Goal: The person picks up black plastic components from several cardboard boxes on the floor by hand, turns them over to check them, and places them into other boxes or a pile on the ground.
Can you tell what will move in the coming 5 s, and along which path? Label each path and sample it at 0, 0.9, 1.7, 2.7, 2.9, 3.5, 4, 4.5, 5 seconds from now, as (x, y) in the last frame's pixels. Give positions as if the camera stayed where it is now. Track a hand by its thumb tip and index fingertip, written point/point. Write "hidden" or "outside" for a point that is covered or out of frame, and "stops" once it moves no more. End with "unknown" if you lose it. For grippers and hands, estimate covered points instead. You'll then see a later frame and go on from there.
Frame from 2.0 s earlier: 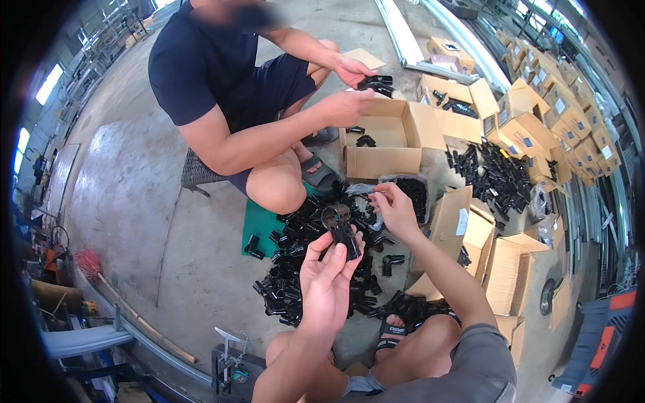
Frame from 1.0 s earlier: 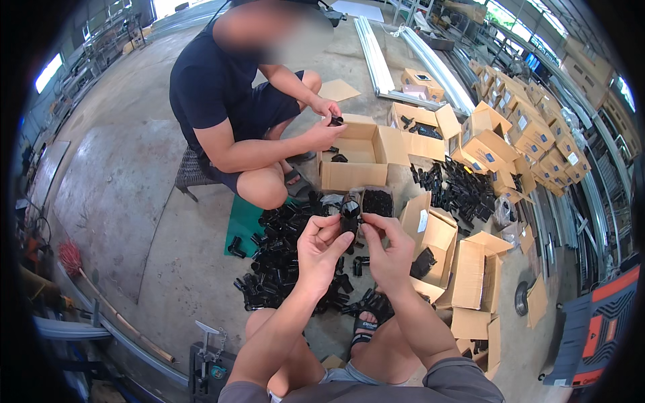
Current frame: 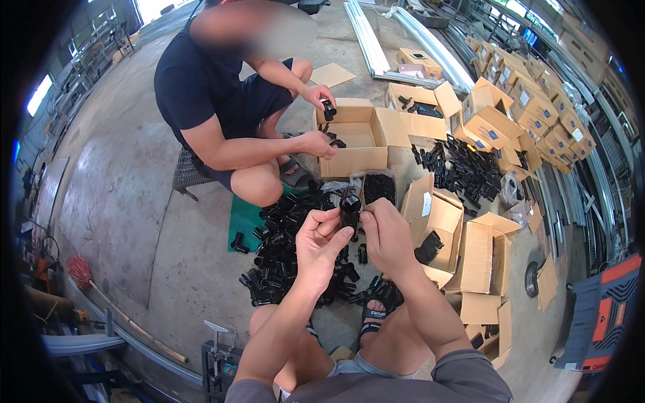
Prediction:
black T-shaped pipe connector: (350, 210) (384, 240) hidden hidden hidden hidden hidden hidden hidden
black T-shaped pipe connector: hidden hidden hidden (433, 239) (454, 234) (381, 235) (333, 211) (347, 216) (354, 216)
left hand: (350, 230)/(338, 214) (372, 249)/(366, 223) (362, 250)/(363, 234) (360, 252)/(362, 234) (371, 248)/(372, 232) (362, 229)/(377, 228) (322, 212)/(321, 189) (346, 225)/(336, 190) (353, 228)/(347, 197)
right hand: (362, 217)/(367, 213) (393, 222)/(392, 213) (435, 246)/(444, 239) (432, 235)/(436, 238) (458, 228)/(459, 228) (383, 243)/(389, 226) (348, 236)/(351, 214) (349, 245)/(355, 217) (358, 238)/(362, 217)

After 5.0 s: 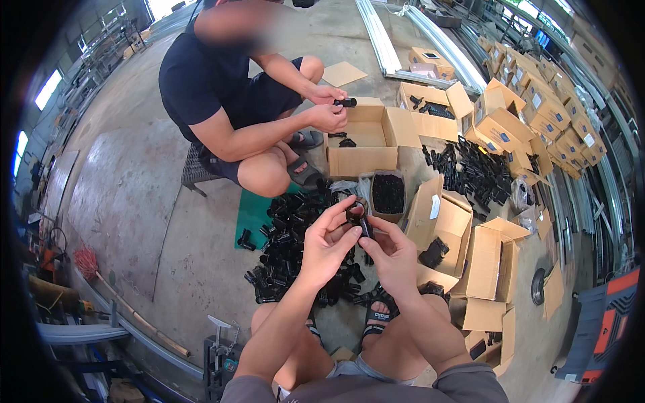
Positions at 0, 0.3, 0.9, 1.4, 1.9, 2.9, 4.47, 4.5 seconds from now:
black T-shaped pipe connector: (360, 218) (354, 218) (349, 220) (349, 229) (349, 231) (345, 234) (344, 236) (340, 236)
left hand: (358, 230)/(353, 199) (355, 229)/(349, 198) (358, 235)/(347, 198) (356, 243)/(347, 205) (355, 246)/(346, 205) (344, 229)/(340, 203) (351, 248)/(344, 216) (349, 247)/(342, 216)
right hand: (363, 241)/(369, 220) (361, 242)/(365, 221) (360, 245)/(362, 224) (361, 253)/(362, 229) (362, 255)/(363, 231) (353, 259)/(351, 225) (359, 254)/(358, 225) (359, 253)/(358, 224)

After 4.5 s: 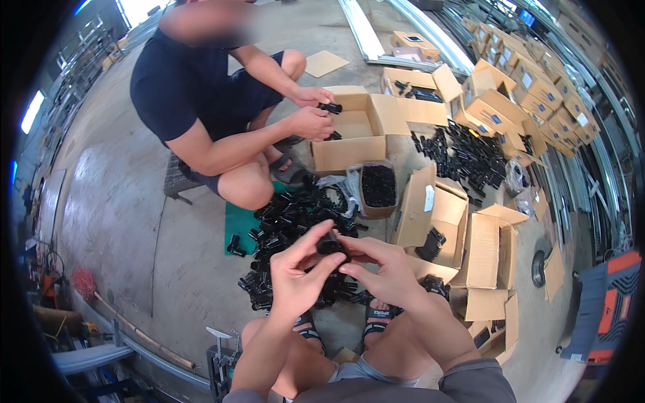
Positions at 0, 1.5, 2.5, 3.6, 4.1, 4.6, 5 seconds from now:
black T-shaped pipe connector: (330, 246) (305, 227) (343, 230) (353, 230) (356, 235) stops
left hand: (340, 257)/(329, 224) (308, 229)/(287, 206) (359, 244)/(330, 195) (342, 232)/(356, 225) (348, 236)/(350, 224) (353, 239)/(354, 225) (350, 244)/(349, 228)
right hand: (351, 261)/(348, 230) (377, 203)/(378, 201) (362, 227)/(360, 218) (362, 226)/(355, 223) (361, 226)/(362, 216) stops

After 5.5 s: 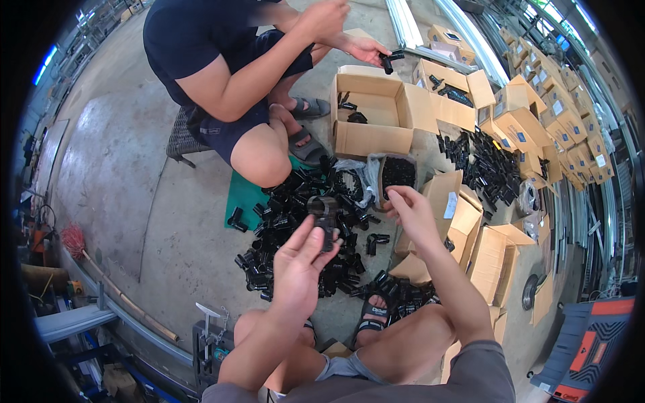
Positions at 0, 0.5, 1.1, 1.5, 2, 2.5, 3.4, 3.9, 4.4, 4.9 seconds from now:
black T-shaped pipe connector: (324, 220) (299, 213) (304, 210) (305, 213) (306, 216) (333, 201) (357, 220) (368, 218) (368, 224) (368, 225)
left hand: (317, 230)/(316, 215) (291, 222)/(293, 212) (293, 220)/(299, 208) (296, 227)/(300, 211) (296, 230)/(294, 215) (327, 214)/(327, 199) (353, 234)/(345, 208) (362, 241)/(354, 213) (361, 249)/(351, 219) (358, 247)/(351, 221)
right hand: (390, 194)/(386, 194) (354, 192)/(354, 190) (358, 181)/(359, 178) (363, 186)/(361, 186) (353, 183)/(352, 180) (356, 186)/(356, 179) (389, 239)/(388, 229) (389, 237)/(389, 228) (388, 238)/(389, 236) (385, 247)/(390, 242)

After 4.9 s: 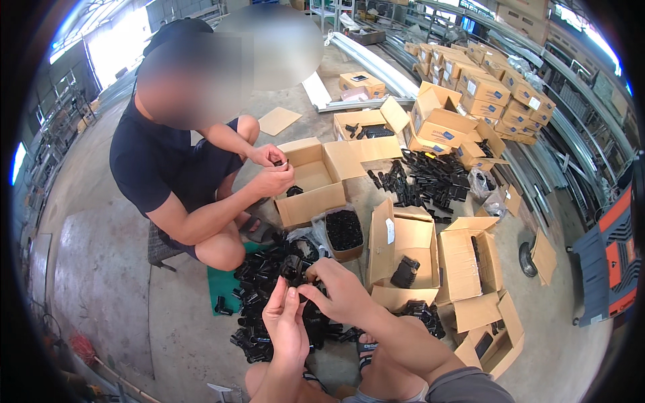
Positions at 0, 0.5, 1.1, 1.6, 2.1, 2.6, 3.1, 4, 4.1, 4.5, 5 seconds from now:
black T-shaped pipe connector: (292, 272) (296, 275) (299, 274) (300, 271) (366, 276) hidden hidden hidden hidden hidden hidden
black T-shaped pipe connector: hidden hidden hidden hidden hidden hidden hidden (409, 267) (407, 266) (410, 264) (386, 273)
left hand: (292, 291)/(284, 274) (295, 292)/(287, 276) (297, 288)/(290, 273) (302, 287)/(294, 272) (351, 300)/(335, 271) (339, 301)/(332, 279) (341, 293)/(333, 275) (328, 308)/(326, 288) (326, 309)/(324, 289) (332, 305)/(328, 287) (342, 291)/(354, 291)
right hand: (307, 283)/(313, 279) (304, 286)/(311, 281) (312, 275)/(321, 276) (311, 270)/(313, 264) (361, 266)/(364, 261) (425, 320)/(440, 313) (408, 267)/(414, 261) (412, 268)/(415, 269) (410, 268)/(413, 267) (407, 268)/(415, 264) (379, 274)/(383, 266)

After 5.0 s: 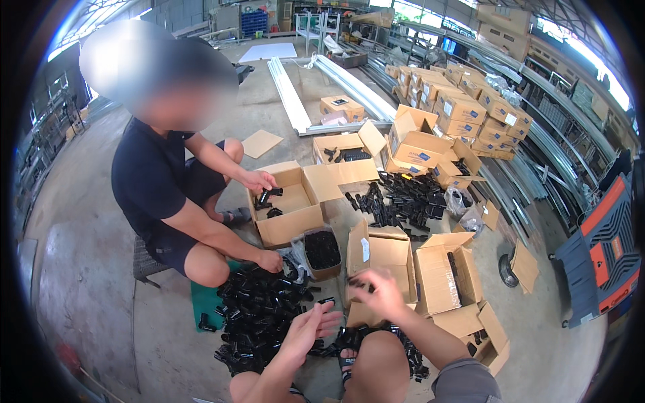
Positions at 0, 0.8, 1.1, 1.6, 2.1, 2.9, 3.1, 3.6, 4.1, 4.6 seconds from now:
black T-shaped pipe connector: (362, 287) (288, 295) (302, 295) (308, 298) (309, 311) (305, 310) (305, 309) (263, 303) (283, 306) (282, 298)
left hand: (319, 304)/(332, 305) (294, 307)/(289, 290) (309, 313)/(292, 291) (313, 317)/(298, 290) (318, 325)/(304, 296) (312, 326)/(298, 290) (315, 325)/(302, 291) (259, 300)/(257, 293) (296, 314)/(271, 283) (293, 311)/(267, 275)
right hand: (354, 289)/(359, 281) (294, 294)/(294, 286) (310, 290)/(310, 281) (318, 292)/(312, 280) (319, 297)/(322, 291) (312, 307)/(309, 290) (312, 307)/(311, 288) (337, 233)/(336, 233) (327, 267)/(326, 262) (326, 266)/(327, 261)

